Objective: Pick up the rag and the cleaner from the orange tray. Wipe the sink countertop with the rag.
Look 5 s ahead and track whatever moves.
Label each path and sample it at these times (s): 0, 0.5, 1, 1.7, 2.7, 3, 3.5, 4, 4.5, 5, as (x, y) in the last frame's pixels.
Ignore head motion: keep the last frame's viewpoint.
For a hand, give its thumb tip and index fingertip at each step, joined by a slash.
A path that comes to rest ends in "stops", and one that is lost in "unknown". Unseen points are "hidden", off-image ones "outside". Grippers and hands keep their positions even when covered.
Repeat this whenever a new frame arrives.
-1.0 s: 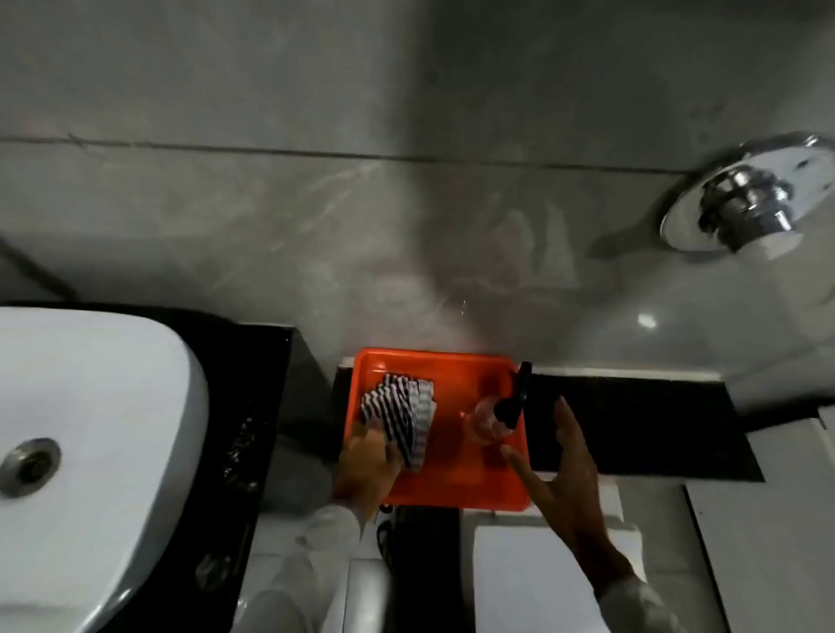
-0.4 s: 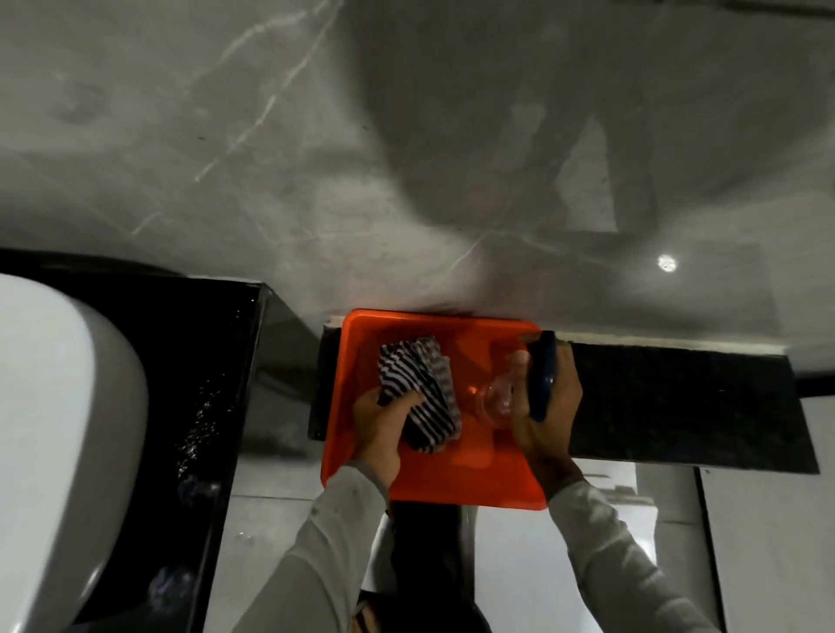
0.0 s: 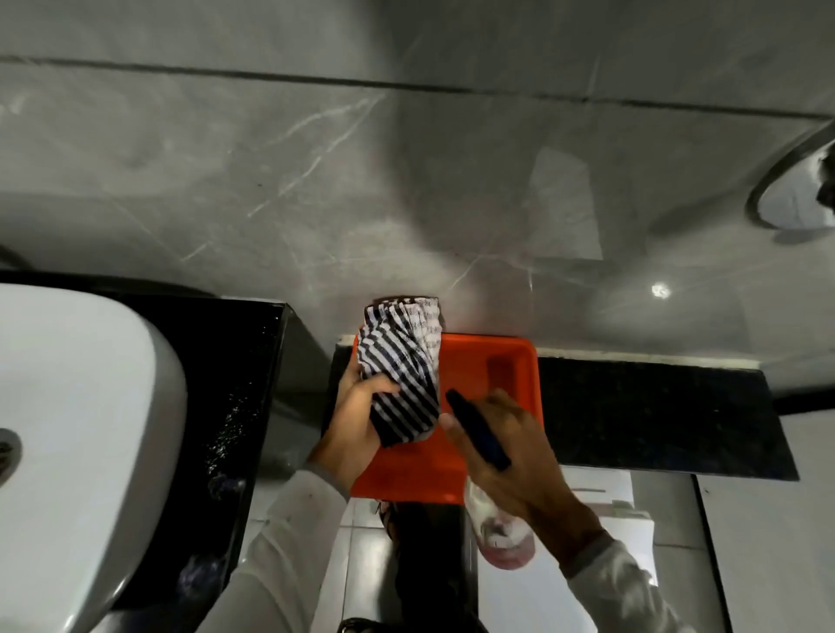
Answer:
blue and white checkered rag: (401, 368) (412, 360) (402, 387) (415, 451) (228, 453) (235, 319) (223, 474) outside outside outside
clear spray bottle with dark nozzle: (494, 499) (484, 523) (502, 394) (520, 385) stops
left hand: (392, 386)/(401, 352) (392, 364)/(397, 333) (389, 380)/(388, 368) (384, 436)/(389, 407) outside outside outside outside outside outside
right hand: (445, 417)/(444, 413) (429, 436)/(444, 460) (497, 359)/(511, 352) (420, 439)/(375, 416) (192, 498)/(217, 447) (234, 357)/(227, 321) (210, 498)/(211, 452) outside outside outside

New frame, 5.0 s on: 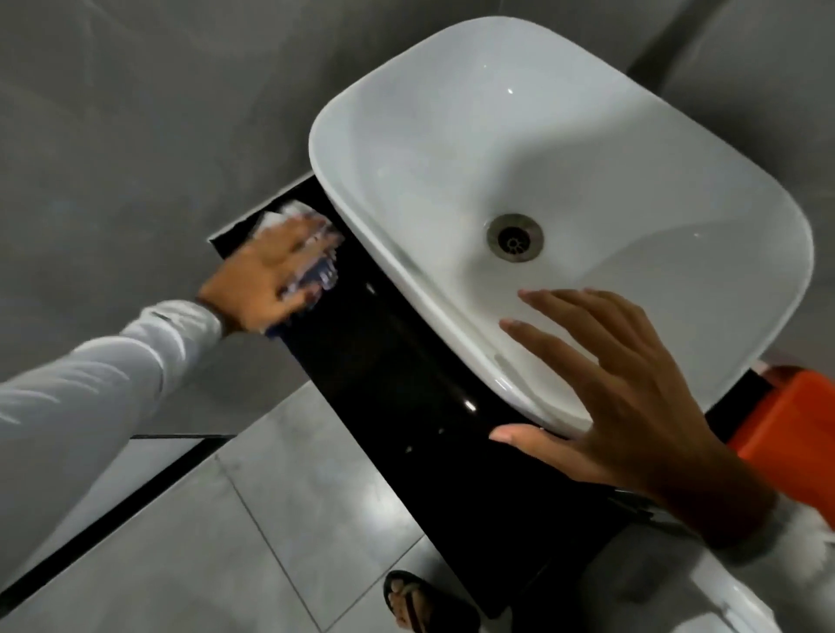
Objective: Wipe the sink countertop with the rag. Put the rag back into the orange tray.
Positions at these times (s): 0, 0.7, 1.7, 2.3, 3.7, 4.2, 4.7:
blue and white checkered rag: (298, 251) (388, 333) (449, 491) (265, 248) (354, 355) (626, 557) outside
left hand: (323, 281)/(322, 235) (391, 363)/(417, 321) (498, 524)/(452, 461) (293, 267)/(276, 225) (416, 375)/(359, 335) outside/(662, 560) outside
right hand: (490, 417)/(513, 322) (488, 415)/(514, 321) (489, 438)/(510, 318) (504, 431)/(518, 322) (503, 431)/(525, 310) (571, 409)/(619, 295) outside

